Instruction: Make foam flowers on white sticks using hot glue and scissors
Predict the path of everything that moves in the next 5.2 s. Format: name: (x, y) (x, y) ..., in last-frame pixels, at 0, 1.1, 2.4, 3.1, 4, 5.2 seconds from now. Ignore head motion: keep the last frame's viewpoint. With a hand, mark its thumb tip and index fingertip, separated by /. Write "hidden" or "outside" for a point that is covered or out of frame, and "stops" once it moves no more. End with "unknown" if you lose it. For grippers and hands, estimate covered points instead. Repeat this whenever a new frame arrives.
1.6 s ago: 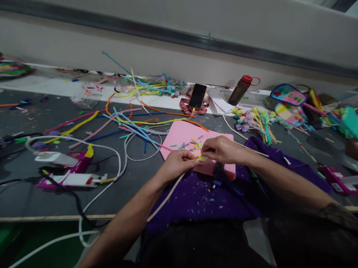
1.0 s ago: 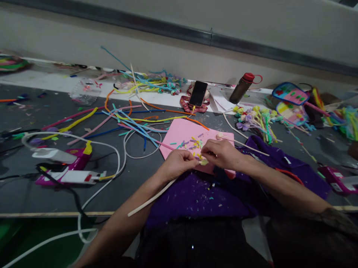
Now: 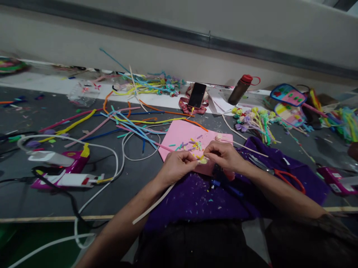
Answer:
white stem with yellow foam flower: (169, 188) (171, 189) (187, 176) (185, 177) (189, 173) (192, 176)
left hand: (197, 163)/(195, 166) (197, 162)/(195, 165) (181, 143)/(182, 140) (180, 143)/(181, 149) (182, 146)/(186, 149) (182, 144)/(181, 145)
right hand: (208, 155)/(206, 158) (207, 159)/(206, 160) (179, 153)/(183, 159) (178, 155)/(182, 162) (182, 151)/(186, 159) (184, 156)/(188, 164)

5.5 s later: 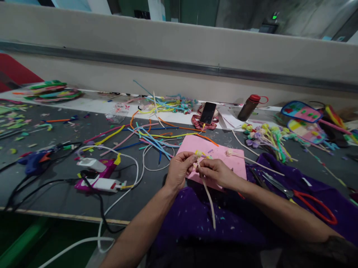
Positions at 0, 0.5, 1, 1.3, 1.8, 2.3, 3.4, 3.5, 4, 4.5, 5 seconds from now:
white stem with yellow foam flower: (206, 188) (207, 192) (213, 196) (204, 190) (201, 187) (200, 189) (183, 197) (183, 198) (183, 199) (185, 190) (190, 185)
left hand: (197, 156)/(195, 157) (190, 150)/(191, 158) (191, 151)/(191, 158) (199, 157)/(202, 162) (199, 159)/(201, 161) (200, 160)/(201, 164) (212, 173)/(207, 176) (212, 173)/(207, 176) (212, 174)/(209, 176) (208, 166)/(205, 167) (205, 162)/(201, 164)
right hand: (198, 169)/(203, 177) (199, 171)/(205, 178) (204, 169)/(205, 174) (201, 167)/(203, 173) (198, 167)/(200, 173) (209, 165)/(208, 169) (214, 168)/(214, 170) (214, 168)/(214, 170) (214, 169)/(215, 173) (220, 153)/(215, 156) (197, 174)/(200, 177)

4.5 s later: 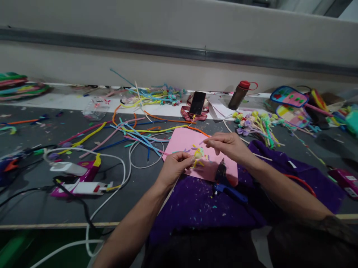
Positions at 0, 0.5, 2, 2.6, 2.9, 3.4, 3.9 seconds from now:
white stem with yellow foam flower: (173, 187) (178, 181) (193, 189) (191, 192) stops
blue hot glue gun: (223, 184) hidden (251, 163) (230, 172) (229, 171) stops
right hand: (207, 146)/(204, 149) (186, 169)/(189, 172) (254, 175)/(242, 171) (232, 185)/(222, 187) (228, 182)/(222, 185) (225, 182)/(224, 195) (226, 182)/(224, 192)

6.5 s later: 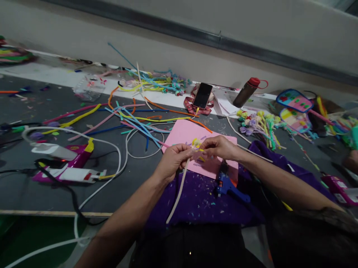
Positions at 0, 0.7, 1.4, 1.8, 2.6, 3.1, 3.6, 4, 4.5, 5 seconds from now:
white stem with yellow foam flower: (182, 182) (187, 184) (188, 182) (188, 184) (172, 192) (171, 193) (172, 194) (172, 193) (185, 182) (185, 180)
left hand: (195, 150)/(192, 155) (196, 150)/(193, 156) (194, 147)/(192, 155) (193, 148)/(190, 155) (198, 160)/(196, 164) (199, 161)/(196, 165) (198, 162)/(197, 165) (199, 160)/(197, 163) (199, 153)/(196, 159) (198, 151)/(197, 156)
right hand: (203, 153)/(201, 153) (196, 153)/(198, 155) (198, 150)/(197, 152) (198, 152)/(198, 151) (210, 152)/(210, 155) (207, 156)/(208, 158) (208, 155)/(206, 158) (209, 154)/(205, 154) (213, 169)/(214, 171) (196, 164)/(196, 167)

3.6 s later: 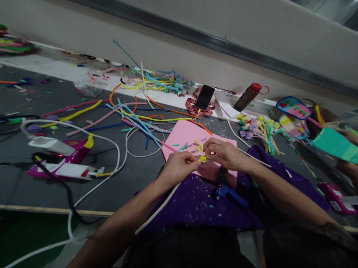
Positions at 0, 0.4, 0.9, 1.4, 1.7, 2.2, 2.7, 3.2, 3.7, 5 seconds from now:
white stem with yellow foam flower: (171, 195) (172, 193) (185, 182) (185, 181) (187, 179) (195, 188) (197, 187) (190, 194) (173, 198) (172, 183)
left hand: (199, 164)/(197, 167) (200, 161)/(197, 165) (201, 155)/(197, 161) (199, 153)/(198, 157) (193, 148)/(194, 152) (194, 149)/(193, 155) (195, 151)/(191, 155) (199, 163)/(195, 165) (198, 154)/(199, 160) (196, 151)/(199, 160)
right hand: (209, 157)/(207, 159) (211, 156)/(206, 155) (214, 172)/(214, 173) (197, 165)/(197, 168) (190, 155)/(194, 163) (191, 161)/(195, 168) (191, 163)/(196, 170) (201, 153)/(197, 151) (203, 152)/(201, 154) (213, 146)/(211, 148)

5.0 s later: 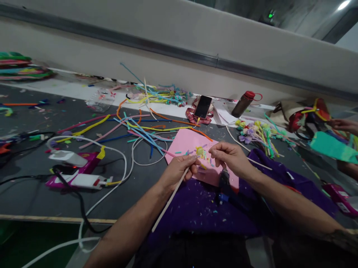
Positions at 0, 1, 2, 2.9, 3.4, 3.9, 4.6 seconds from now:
white stem with yellow foam flower: (177, 188) (182, 179) (192, 185) (196, 192) stops
left hand: (197, 156)/(200, 165) (197, 156)/(201, 161) (200, 163)/(203, 162) (203, 162)/(203, 170) (203, 163)/(200, 170) (204, 165)/(201, 170) (205, 165)/(205, 170)
right hand: (213, 151)/(211, 153) (212, 154)/(209, 149) (205, 165)/(205, 166) (209, 159)/(208, 158) (203, 159)/(204, 163) (207, 161)/(207, 165) (234, 191)/(233, 182)

